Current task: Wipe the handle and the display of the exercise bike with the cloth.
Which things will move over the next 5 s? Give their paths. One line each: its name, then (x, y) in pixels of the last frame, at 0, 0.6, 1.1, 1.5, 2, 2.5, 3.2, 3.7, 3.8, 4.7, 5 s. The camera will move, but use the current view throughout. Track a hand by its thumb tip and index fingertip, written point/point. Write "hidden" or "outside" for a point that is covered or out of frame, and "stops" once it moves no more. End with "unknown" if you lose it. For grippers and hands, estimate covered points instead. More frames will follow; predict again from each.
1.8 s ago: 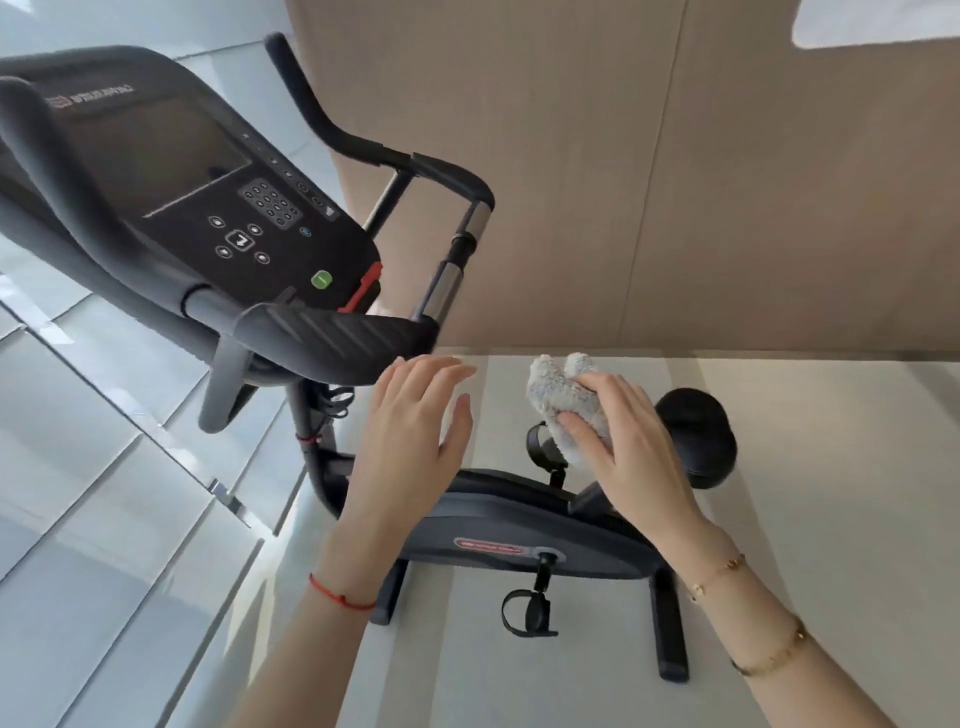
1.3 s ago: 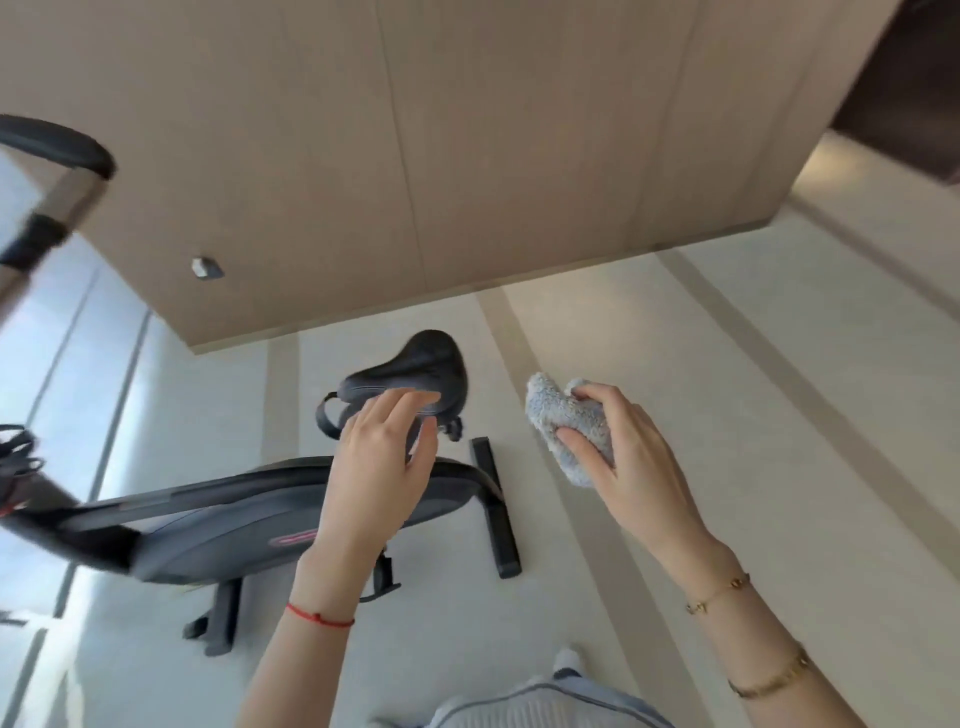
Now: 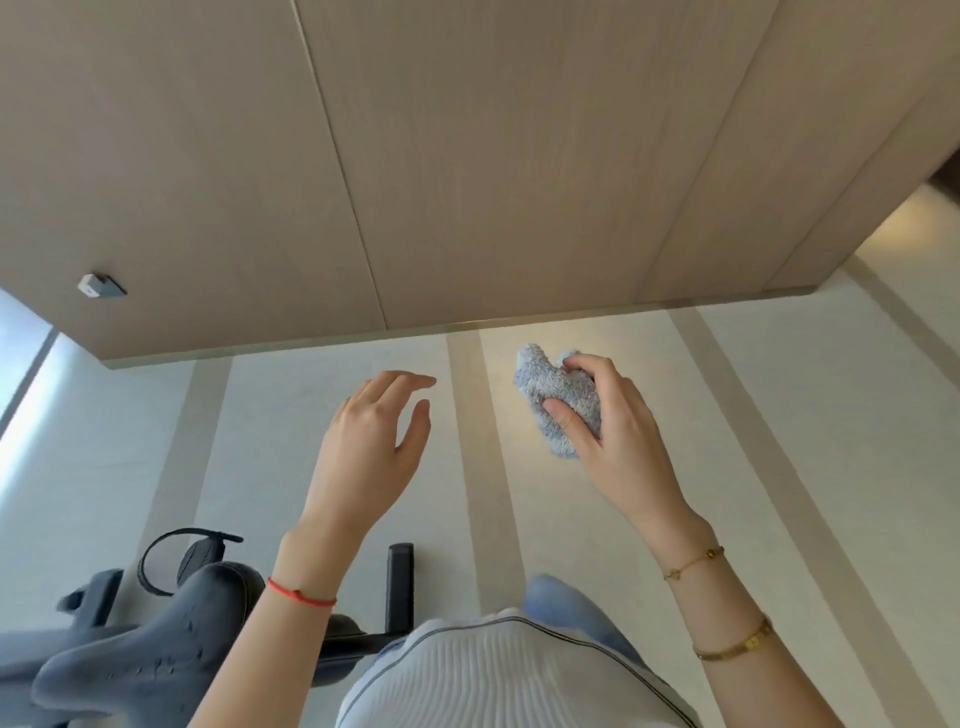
light gray cleaning cloth: (555, 396) (332, 194) (95, 175) outside outside outside outside hidden hidden outside outside
left hand: (422, 405)/(431, 383) (253, 242)/(251, 234) (45, 257)/(25, 251) outside outside outside outside outside outside outside outside
right hand: (552, 400)/(565, 365) (330, 191)/(323, 171) (93, 171)/(69, 157) outside outside outside outside unknown

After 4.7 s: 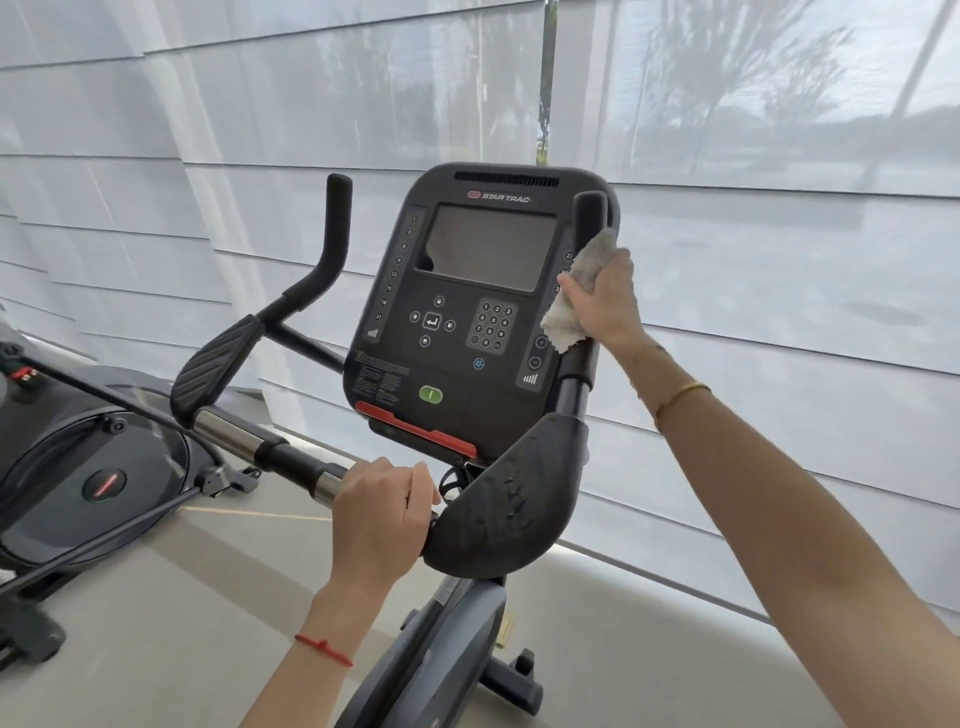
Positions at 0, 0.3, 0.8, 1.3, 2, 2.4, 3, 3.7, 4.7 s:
light gray cleaning cloth: (579, 285) (586, 268) (580, 269) (586, 230) (587, 223) (584, 295) (587, 245) (585, 355) (461, 526)
left hand: (413, 465)/(421, 503) (415, 464)/(423, 501) (415, 464)/(423, 501) (412, 464)/(424, 501) (416, 463)/(425, 500) (415, 462)/(423, 499) (414, 463)/(426, 498) (419, 465)/(428, 502) (375, 479)/(376, 509)
right hand: (564, 275)/(601, 264) (566, 268)/(596, 274) (563, 261)/(599, 249) (559, 247)/(598, 227) (563, 221)/(601, 207) (562, 301)/(564, 297) (561, 271)/(597, 249) (560, 359)/(551, 373) (450, 571)/(442, 509)

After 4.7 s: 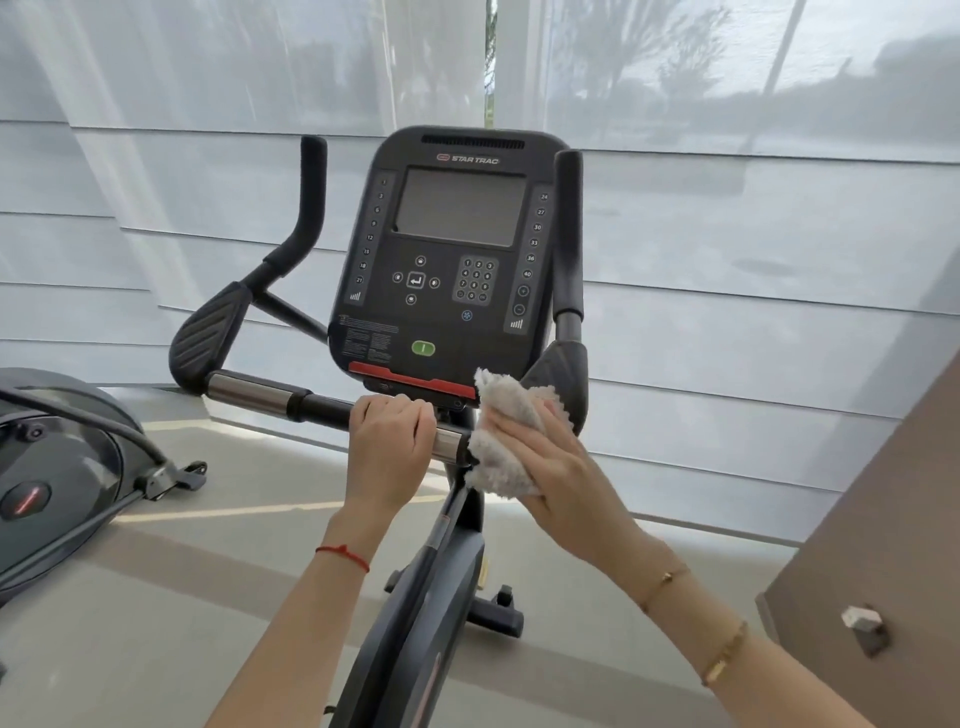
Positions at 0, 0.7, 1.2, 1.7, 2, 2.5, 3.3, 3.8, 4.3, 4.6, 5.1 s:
light gray cleaning cloth: (507, 429) (551, 366) (535, 395) (524, 429) (537, 345) (496, 416) (388, 422) (324, 407) (456, 436) (520, 433) (538, 405)
left hand: (418, 407)/(417, 436) (419, 410)/(417, 435) (417, 412)/(418, 435) (418, 410)/(418, 434) (417, 414)/(418, 436) (395, 396)/(411, 396) (281, 392)/(305, 388) (282, 391)/(303, 391) (361, 395)/(378, 398) (424, 411)/(434, 423) (449, 416)/(446, 443)
right hand: (504, 464)/(488, 419) (554, 386)/(540, 359) (544, 411)/(524, 385) (528, 455)/(507, 430) (552, 360)/(536, 349) (491, 434)/(463, 420) (382, 445)/(410, 415) (319, 426)/(350, 398) (484, 469)/(442, 418) (558, 451)/(509, 418) (555, 430)/(527, 403)

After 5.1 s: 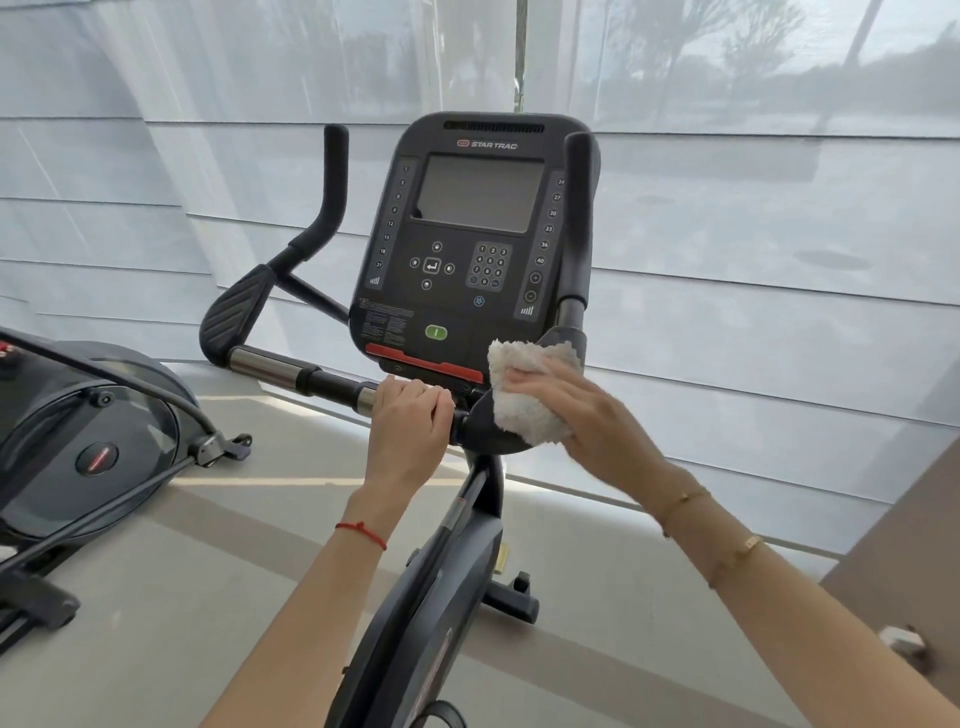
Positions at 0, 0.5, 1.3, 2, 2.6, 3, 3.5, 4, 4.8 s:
light gray cleaning cloth: (526, 389) (511, 410) (594, 264) (579, 253) (580, 209) (578, 287) (534, 347) (504, 387) (506, 377)
left hand: (440, 395)/(438, 422) (435, 396)/(438, 420) (466, 373)/(469, 394) (467, 378)/(462, 419) (466, 379)/(461, 419) (466, 379)/(462, 419) (385, 385)/(396, 402) (385, 384)/(389, 405) (383, 384)/(388, 403)
right hand: (543, 415)/(515, 386) (524, 436)/(499, 414) (576, 259)/(601, 247) (553, 246)/(575, 258) (551, 210)/(575, 211) (549, 283)/(566, 307) (519, 380)/(511, 365) (487, 410)/(496, 374) (510, 400)/(498, 364)

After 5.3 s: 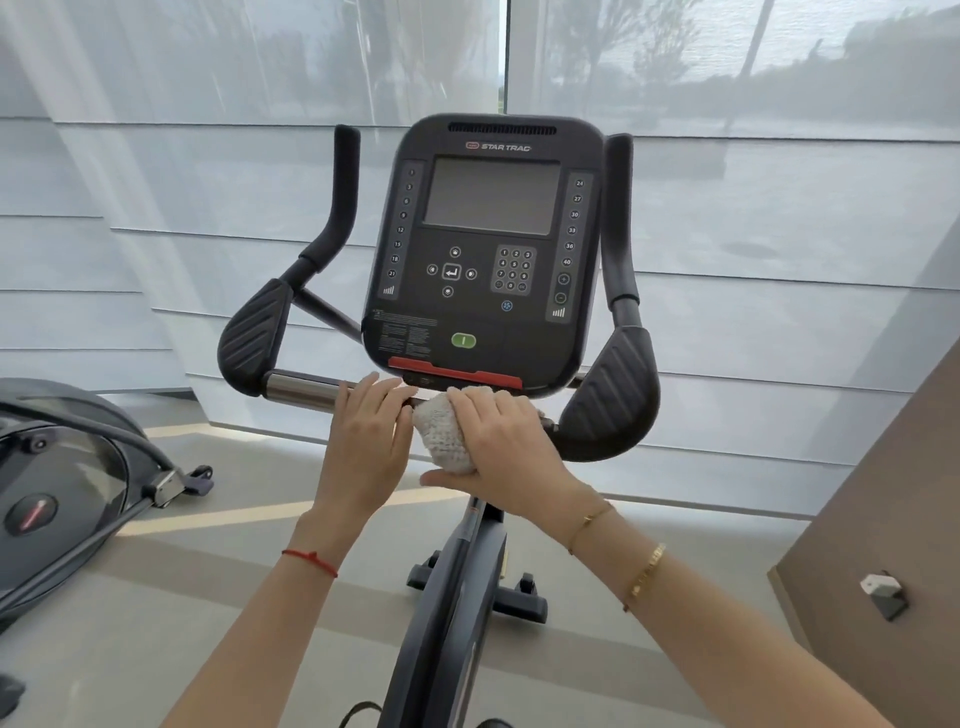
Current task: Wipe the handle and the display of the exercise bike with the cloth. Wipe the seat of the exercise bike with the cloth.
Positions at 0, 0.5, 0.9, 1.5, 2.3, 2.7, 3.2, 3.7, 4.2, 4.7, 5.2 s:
light gray cleaning cloth: (442, 431) (484, 435) (517, 581) outside hidden outside outside outside outside outside outside
left hand: (404, 409)/(408, 397) (383, 442)/(388, 400) (352, 659)/(359, 603) outside unknown
right hand: (421, 474)/(456, 403) (497, 454)/(491, 409) (508, 615)/(511, 558) outside unknown

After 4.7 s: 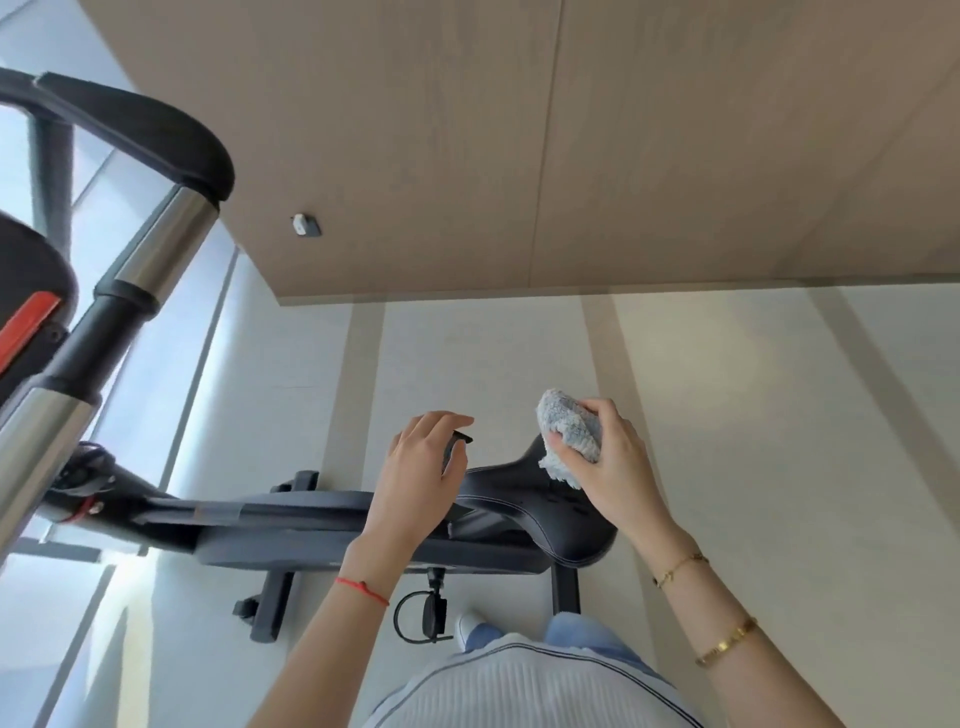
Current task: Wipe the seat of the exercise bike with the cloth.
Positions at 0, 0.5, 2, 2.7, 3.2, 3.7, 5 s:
light gray cleaning cloth: (567, 434) (614, 444) (497, 479) (535, 472) (567, 450) (574, 442) (590, 459)
left hand: (456, 443)/(470, 423) (483, 456)/(494, 436) (474, 481)/(462, 462) (475, 480)/(462, 461) (474, 480)/(469, 458) (480, 480)/(478, 462) (481, 481)/(477, 461)
right hand: (550, 438)/(574, 414) (601, 445)/(621, 426) (485, 467)/(488, 463) (498, 444)/(509, 457) (551, 433)/(544, 423) (553, 412)/(554, 424) (587, 433)/(579, 425)

